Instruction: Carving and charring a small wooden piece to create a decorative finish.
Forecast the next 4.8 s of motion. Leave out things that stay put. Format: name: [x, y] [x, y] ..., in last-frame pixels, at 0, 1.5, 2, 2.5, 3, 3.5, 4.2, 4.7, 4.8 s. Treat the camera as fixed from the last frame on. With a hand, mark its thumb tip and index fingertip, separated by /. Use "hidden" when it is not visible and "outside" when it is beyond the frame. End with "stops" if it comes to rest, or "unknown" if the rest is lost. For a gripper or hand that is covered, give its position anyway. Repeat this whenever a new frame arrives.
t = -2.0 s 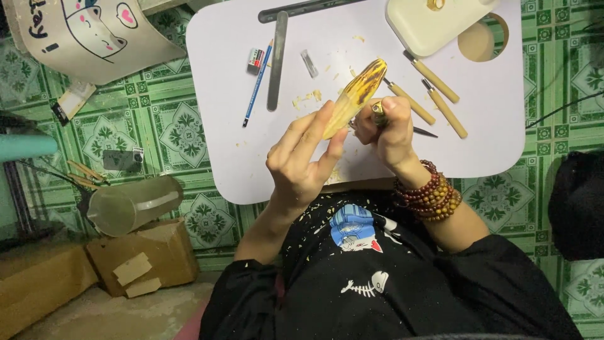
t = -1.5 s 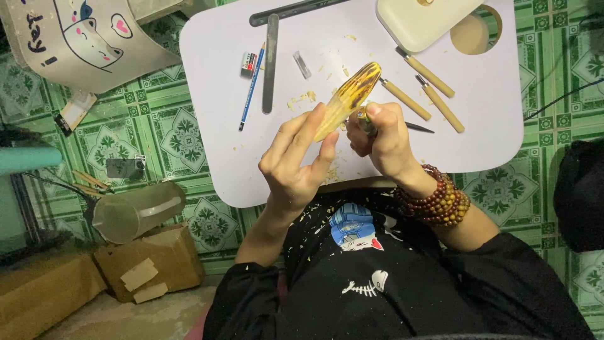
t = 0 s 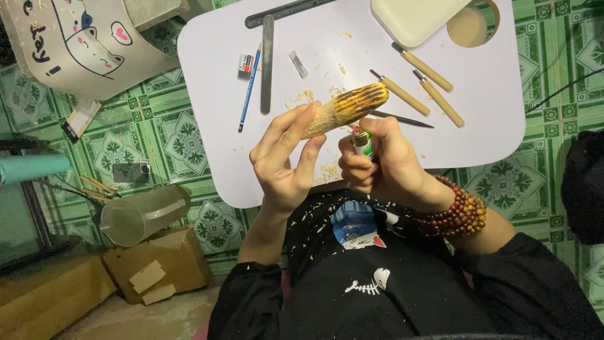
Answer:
left hand: [323, 133]/[316, 108] [318, 136]/[320, 104] [313, 133]/[313, 105] [319, 135]/[315, 107] [324, 137]/[319, 109] [315, 137]/[324, 107] [311, 133]/[329, 106] [309, 134]/[331, 113] [306, 138]/[325, 117]

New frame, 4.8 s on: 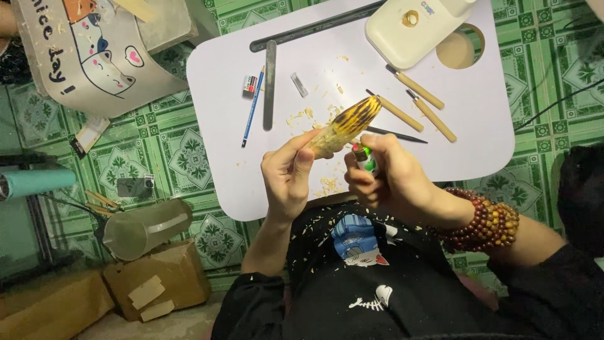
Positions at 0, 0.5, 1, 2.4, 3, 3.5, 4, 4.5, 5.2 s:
green and white lighter: [363, 158] [362, 160] [364, 160] [374, 150] [367, 154] [372, 152] [365, 162] [369, 153] [366, 152]
left hand: [307, 150]/[325, 132] [317, 152]/[327, 127] [316, 154]/[327, 127] [307, 145]/[316, 132] [301, 140]/[311, 134] [304, 141]/[315, 135] [298, 139]/[314, 136] stops
right hand: [366, 126]/[372, 174] [364, 129]/[369, 177] [367, 130]/[372, 177] [377, 121]/[379, 167] [372, 127]/[374, 170] [378, 123]/[378, 171] [369, 134]/[369, 179] [377, 127]/[372, 172] [369, 127]/[367, 177]

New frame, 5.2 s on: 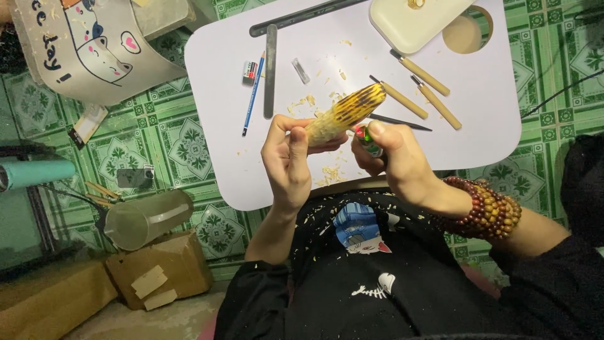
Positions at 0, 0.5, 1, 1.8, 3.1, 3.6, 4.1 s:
charred carved wooden piece: [347, 112] [347, 112] [348, 111] [349, 109] [278, 115] [302, 97] [282, 103]
green and white lighter: [369, 141] [372, 136] [372, 142] [377, 144] [423, 130] [419, 129] [418, 136]
left hand: [295, 126]/[314, 124] [294, 127]/[313, 125] [301, 128]/[314, 123] [309, 135]/[310, 121] [253, 114]/[242, 83] [268, 103]/[275, 87] [260, 109]/[254, 88]
right hand: [372, 114]/[370, 166] [376, 111]/[373, 164] [375, 115]/[372, 167] [383, 110]/[382, 160] [436, 113]/[411, 142] [400, 130]/[398, 143] [393, 138]/[393, 141]

